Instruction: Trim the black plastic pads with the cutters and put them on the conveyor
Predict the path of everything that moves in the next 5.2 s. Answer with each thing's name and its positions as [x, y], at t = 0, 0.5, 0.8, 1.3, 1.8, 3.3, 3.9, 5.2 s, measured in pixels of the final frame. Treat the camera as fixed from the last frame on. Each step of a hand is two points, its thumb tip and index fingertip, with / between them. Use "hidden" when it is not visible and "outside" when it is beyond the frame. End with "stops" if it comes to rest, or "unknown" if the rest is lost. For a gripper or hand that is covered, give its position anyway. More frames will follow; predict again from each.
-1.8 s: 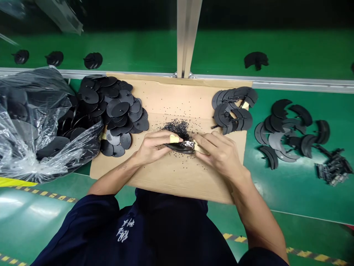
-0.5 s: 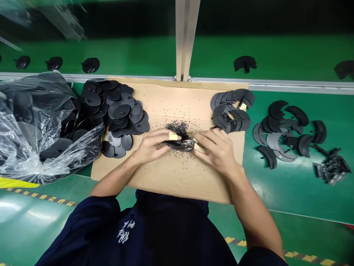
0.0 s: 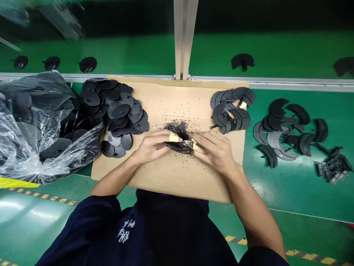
yellow-handled cutters: [195, 146] [193, 146] [192, 143] [192, 151] [199, 147] [219, 144] [215, 138] [216, 141]
black round pad assembly: [178, 147] [178, 147] [179, 146] [176, 141] [174, 104] [111, 62] stops
black crescent pad with stem: [243, 61] [243, 61] [243, 61] [243, 61] [243, 61] [236, 78] [195, 144] [194, 137]
left hand: [174, 144]/[182, 139] [174, 144]/[182, 140] [175, 145]/[183, 141] [178, 143]/[183, 133] [172, 99]/[178, 99] [217, 85]/[212, 86] [128, 111]/[128, 108] [190, 138]/[189, 136]
right hand: [192, 144]/[186, 135] [192, 146]/[187, 138] [192, 141]/[189, 133] [190, 150]/[185, 142] [198, 141]/[195, 134] [215, 138]/[214, 131] [197, 134]/[202, 134] [198, 136]/[203, 133]

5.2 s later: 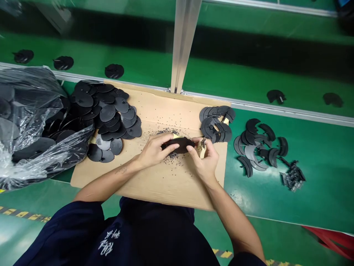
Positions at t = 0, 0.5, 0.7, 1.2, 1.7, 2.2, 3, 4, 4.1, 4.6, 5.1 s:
yellow-handled cutters: [202, 149] [195, 157] [194, 157] [193, 158] [194, 159] [184, 152] [184, 151] [181, 159] [192, 157] [189, 153] [188, 153]
black crescent pad with stem: [184, 145] [178, 151] [177, 151] [177, 154] [177, 155] [166, 148] [166, 149] [169, 147] [171, 148] [174, 153] [175, 153]
black oval plastic disc: [171, 146] [167, 150] [167, 151] [168, 153] [168, 153] hidden hidden hidden hidden hidden hidden
left hand: [180, 145]/[179, 143] [181, 153]/[186, 144] [180, 153]/[186, 145] [180, 156]/[183, 147] [181, 159]/[185, 150] [173, 154]/[172, 147] [173, 157]/[173, 148] [164, 143]/[172, 144] [164, 144]/[173, 143] [168, 150]/[176, 147] [168, 150]/[178, 147]
right hand: [187, 144]/[191, 141] [183, 151]/[183, 151] [181, 152]/[183, 151] [180, 154]/[181, 153] [179, 156]/[181, 154] [182, 149]/[177, 144] [185, 148]/[179, 146] [181, 153]/[176, 151] [182, 153]/[180, 151] [188, 149]/[183, 145] [189, 148]/[182, 145]

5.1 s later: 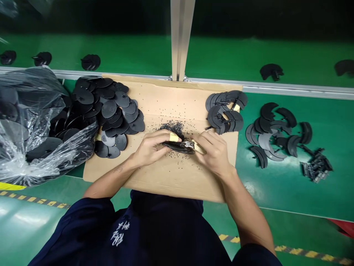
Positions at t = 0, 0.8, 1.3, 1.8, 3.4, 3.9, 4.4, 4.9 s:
yellow-handled cutters: [195, 146] [194, 148] [192, 143] [200, 150] [185, 153] [182, 154] [200, 147] [205, 143]
black crescent pad with stem: [179, 147] [179, 146] [177, 143] [178, 144] [115, 62] stops
black crescent pad with stem: [271, 71] [271, 71] [271, 71] [271, 71] [271, 71] [271, 73] [223, 76] [192, 138]
left hand: [173, 143]/[183, 140] [178, 147]/[183, 141] [173, 144]/[181, 140] [178, 136]/[185, 141] [118, 34]/[119, 36] [265, 77]/[270, 82] [228, 65]/[226, 62] [148, 106]/[149, 108]
right hand: [196, 140]/[188, 137] [195, 139]/[192, 141] [197, 138]/[189, 136] [197, 143]/[189, 142] [190, 149]/[186, 148] [186, 152]/[185, 148] [202, 145]/[195, 136] [192, 139]/[193, 136]

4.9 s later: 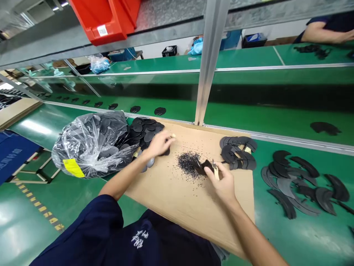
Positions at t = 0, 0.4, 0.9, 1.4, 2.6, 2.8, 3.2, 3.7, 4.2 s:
yellow-handled cutters: [216, 172] [220, 172] [214, 178] [217, 168] [220, 171] [219, 171] [218, 174] [212, 180] [209, 180]
black crescent pad with stem: [206, 167] [209, 167] [205, 165] [202, 167] [207, 167] [207, 167] [200, 169] [198, 175] [196, 175]
black oval plastic disc: hidden [164, 136] [196, 168] [193, 170] [196, 164] [196, 163] [190, 165] [188, 170] [190, 171]
left hand: [175, 140]/[175, 141] [169, 132]/[174, 128] [198, 160]/[205, 163] [193, 162]/[200, 169] [196, 163]/[193, 155] [198, 162]/[194, 156] [196, 168]/[197, 164] [198, 175]/[202, 166] [196, 173]/[203, 166]
right hand: [205, 166]/[206, 166] [208, 164]/[209, 164] [213, 173]/[205, 170] [208, 164]/[207, 165] [203, 169]/[209, 169] [202, 169]/[207, 167] [203, 169]/[207, 163] [200, 175]/[201, 175] [196, 176]/[199, 175]

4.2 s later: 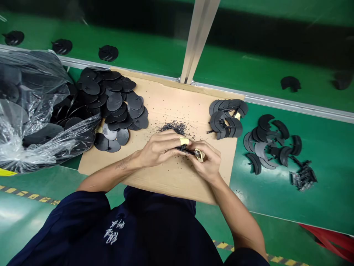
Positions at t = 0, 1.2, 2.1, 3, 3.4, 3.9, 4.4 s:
yellow-handled cutters: [199, 155] [192, 150] [197, 151] [197, 148] [196, 149] [195, 150] [195, 144]
black crescent pad with stem: [185, 150] [176, 147] [180, 144] [182, 148] [182, 150] [181, 153] [181, 144]
left hand: [185, 152]/[195, 143] [182, 151]/[184, 146] [181, 142]/[179, 134] [177, 143]/[186, 141] [176, 143]/[187, 142] [175, 144]/[189, 144] [174, 143]/[182, 141]
right hand: [184, 152]/[188, 150] [189, 146]/[184, 141] [186, 145]/[187, 142] [197, 142]/[191, 139] [196, 143]/[189, 137] [197, 142]/[192, 142] [197, 141]/[190, 137]

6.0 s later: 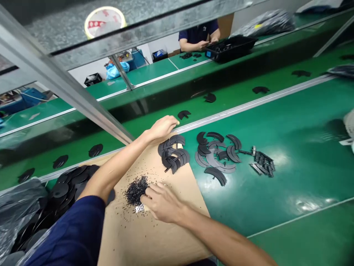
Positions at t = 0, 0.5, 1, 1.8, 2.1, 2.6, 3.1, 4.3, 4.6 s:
yellow-handled cutters: [143, 208] [150, 190] [153, 177] [152, 182] [150, 186] [150, 183] [151, 183] [146, 190] [146, 195]
black crescent pad with stem: [184, 114] [159, 121] [145, 176] [143, 179] [145, 183] [143, 182] [144, 183] [142, 190] [136, 196]
black oval plastic disc: hidden hidden hidden [123, 185] [131, 189] [123, 187] [125, 192] [131, 194] [122, 200]
left hand: [175, 124]/[178, 126] [158, 120]/[160, 118] [109, 169]/[115, 166] [120, 184]/[121, 180] [132, 187]/[130, 178] [124, 186]/[123, 178] [126, 190]/[127, 179] [134, 196]/[137, 185] [130, 199]/[131, 188]
right hand: [145, 202]/[145, 201] [145, 187]/[144, 181] [136, 181]/[153, 180] [135, 184]/[151, 186] [135, 186]/[148, 189] [135, 184]/[153, 187] [137, 184]/[149, 186] [136, 194]/[137, 188] [137, 196]/[135, 197]

